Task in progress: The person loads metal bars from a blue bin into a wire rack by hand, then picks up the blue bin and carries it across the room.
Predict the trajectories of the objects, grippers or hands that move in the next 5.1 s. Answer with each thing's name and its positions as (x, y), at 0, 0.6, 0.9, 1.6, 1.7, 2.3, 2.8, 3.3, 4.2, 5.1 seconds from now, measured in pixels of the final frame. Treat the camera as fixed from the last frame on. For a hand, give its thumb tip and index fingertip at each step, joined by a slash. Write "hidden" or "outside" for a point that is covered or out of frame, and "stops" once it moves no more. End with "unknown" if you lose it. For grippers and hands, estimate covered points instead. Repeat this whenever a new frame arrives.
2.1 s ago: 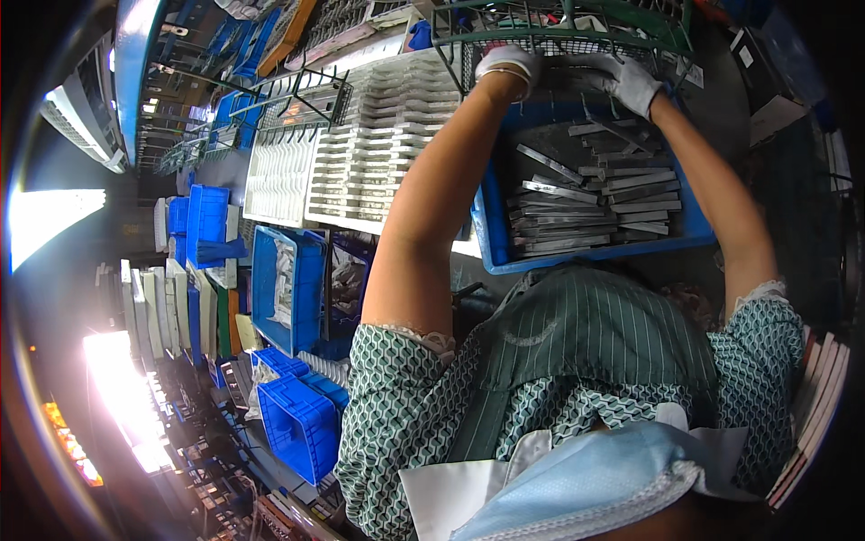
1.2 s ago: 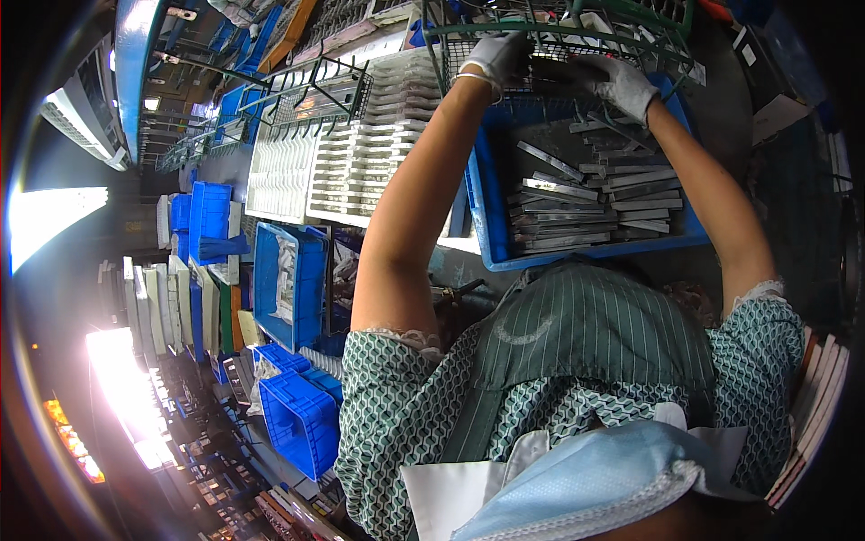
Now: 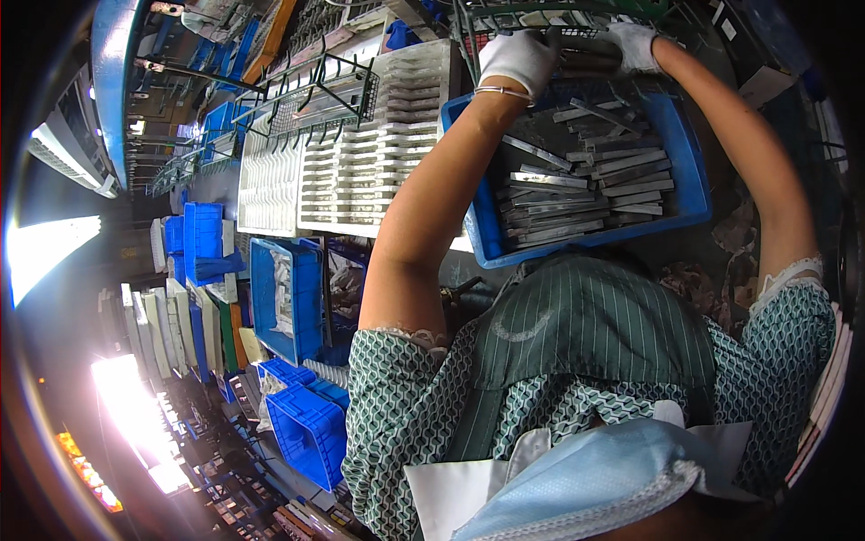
bunch of gray metal bars: (587, 55) (604, 53) (643, 41) hidden hidden hidden hidden hidden hidden hidden
left hand: (559, 33)/(537, 53) (587, 29)/(569, 43) (588, 17)/(562, 13) (701, 175)/(703, 147) (640, 201)/(647, 175) (487, 202)/(460, 186) (477, 194)/(443, 186) (473, 193)/(448, 193) (472, 192)/(450, 197) (456, 150)/(443, 138)
right hand: (618, 74)/(598, 44) (624, 75)/(602, 38) (651, 52)/(639, 17) (635, 139)/(633, 115) (619, 141)/(608, 117) (683, 156)/(700, 138) (680, 155)/(694, 137) (675, 153)/(689, 136) (674, 153)/(686, 136) (460, 97)/(455, 59)

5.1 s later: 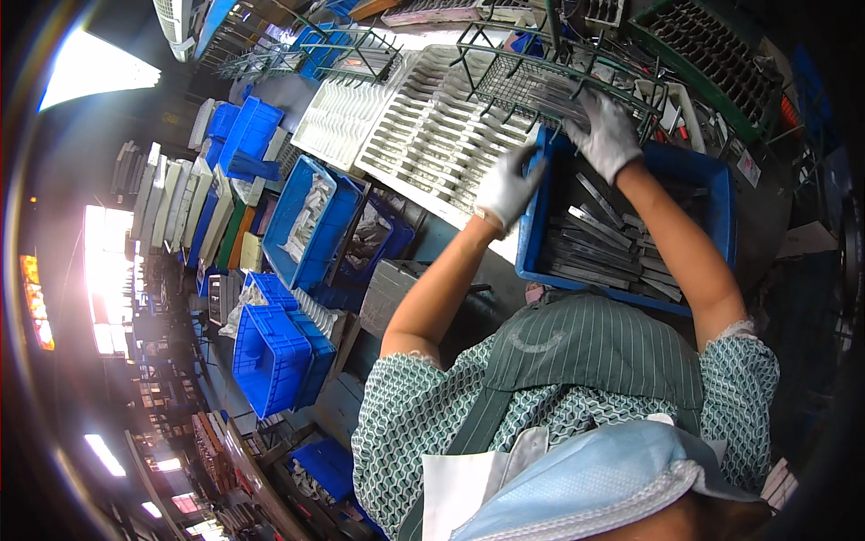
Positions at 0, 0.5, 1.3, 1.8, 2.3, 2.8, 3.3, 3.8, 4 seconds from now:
bunch of gray metal bars: (557, 103) (596, 114) (594, 114) (614, 133) (586, 227) hidden hidden hidden hidden
bunch of gray metal bars: hidden hidden hidden hidden (645, 125) (655, 132) (666, 140) (645, 126) (642, 124)
left hand: (544, 165)/(535, 150) (587, 89)/(584, 85) (571, 77)/(573, 83) (587, 95)/(575, 95) (595, 76)/(584, 82) (611, 89)/(596, 95) (662, 123)/(657, 114) (639, 86)/(636, 88) (623, 77)/(625, 73)
right hand: (567, 123)/(576, 91) (586, 122)/(605, 91) (608, 130)/(619, 111) (642, 164)/(642, 121) (599, 266)/(589, 236) (679, 137)/(677, 121) (671, 149)/(675, 132) (655, 151)/(656, 115) (645, 155)/(647, 114)

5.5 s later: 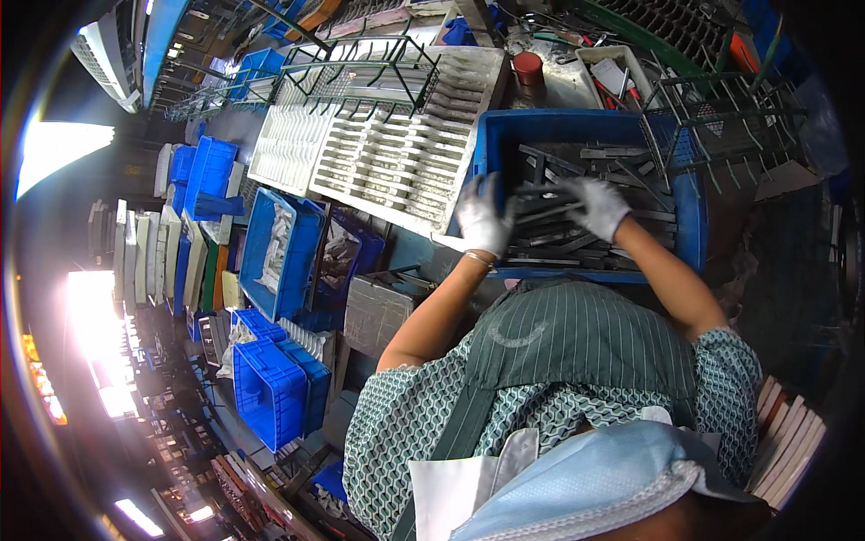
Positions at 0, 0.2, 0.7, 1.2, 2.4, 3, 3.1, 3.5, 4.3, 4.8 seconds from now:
left hand: (516, 202)/(493, 177) (488, 211)/(460, 198) (485, 202)/(467, 206) (482, 205)/(463, 208) (483, 205)/(465, 207) (487, 203)/(467, 207) (486, 204)/(467, 207) (488, 203)/(468, 206) (477, 59)/(467, 57) (458, 33)/(479, 33)
right hand: (574, 214)/(565, 184) (661, 190)/(672, 158) (681, 209)/(700, 189) (677, 210)/(696, 192) (679, 212)/(697, 192) (682, 210)/(699, 190) (682, 210)/(698, 190) (630, 217)/(631, 186) (498, 100)/(515, 63) (504, 104)/(521, 69)

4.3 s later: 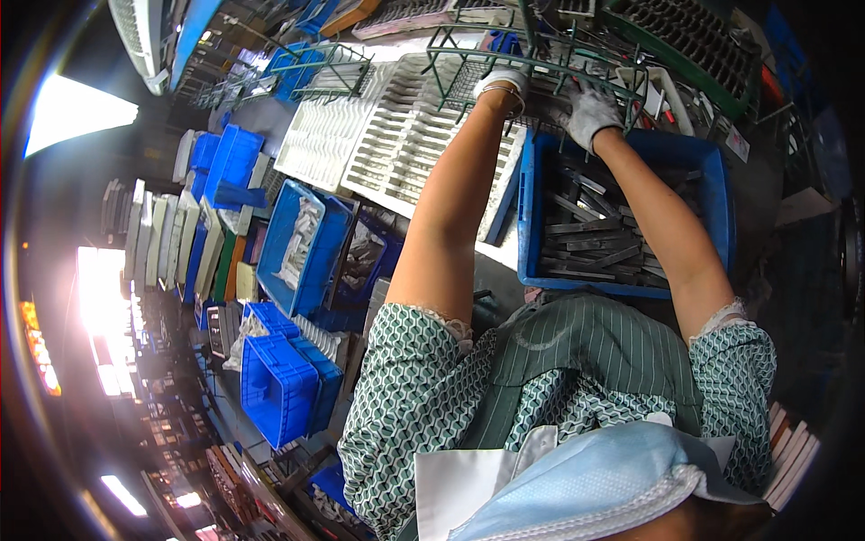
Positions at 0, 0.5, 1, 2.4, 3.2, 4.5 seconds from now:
bunch of gray metal bars: (547, 107) (553, 99) (567, 106) (588, 228) (597, 220) hidden
bunch of gray metal bars: hidden hidden hidden (628, 131) (633, 122) (642, 179)
left hand: (529, 68)/(516, 65) (514, 40)/(533, 43) (535, 66)/(545, 60) (574, 79)/(558, 87) (632, 110)/(620, 107) (614, 95)/(616, 74)
right hand: (552, 111)/(569, 76) (559, 115)/(575, 83) (569, 134)/(567, 100) (598, 260)/(582, 222) (654, 128)/(657, 105) (646, 196)/(620, 148)

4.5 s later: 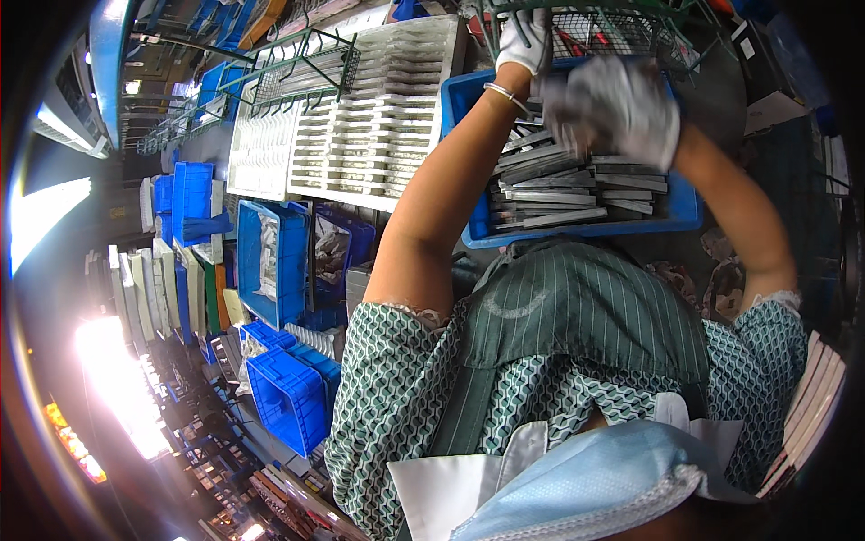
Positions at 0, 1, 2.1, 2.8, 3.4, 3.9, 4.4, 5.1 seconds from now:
bunch of gray metal bars: (570, 115) (560, 154) hidden hidden hidden hidden hidden hidden
bunch of gray metal bars: hidden (310, 75) (382, 64) (402, 58) (352, 88) (398, 56) (397, 74) (427, 217)
left hand: (526, 32)/(524, 10) (473, 113)/(467, 107) (387, 37)/(384, 50) (345, 40)/(366, 40) (337, 72)/(352, 64) (364, 32)/(403, 18) (361, 64)/(401, 44) (377, 204)/(413, 198)
right hand: (579, 133)/(530, 89) (577, 148)/(566, 129) (400, 63)/(395, 32) (393, 91)/(388, 39) (376, 86)/(331, 50) (429, 61)/(440, 38) (434, 79)/(379, 54) (433, 232)/(421, 193)

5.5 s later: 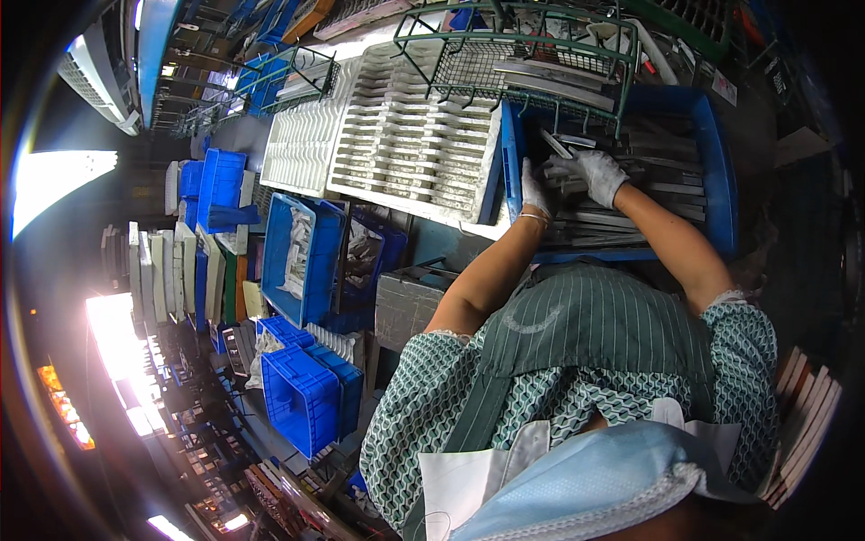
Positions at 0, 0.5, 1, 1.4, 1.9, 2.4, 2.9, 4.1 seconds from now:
bunch of gray metal bars: (557, 81) (557, 81) (545, 55) (559, 70) (559, 70) (597, 189) hidden hidden
left hand: (526, 159)/(554, 159) (532, 129)/(534, 122) (522, 44)/(504, 48) (538, 35)/(538, 52) (531, 35)/(518, 37) (567, 42)/(555, 41) (571, 179)/(566, 159) (520, 183)/(497, 181)
right hand: (591, 179)/(552, 160) (580, 144)/(564, 125) (588, 70)/(581, 55) (597, 87)/(588, 66) (594, 85)/(577, 47) (606, 222)/(585, 209) (697, 168)/(706, 157) (708, 184)/(722, 165)

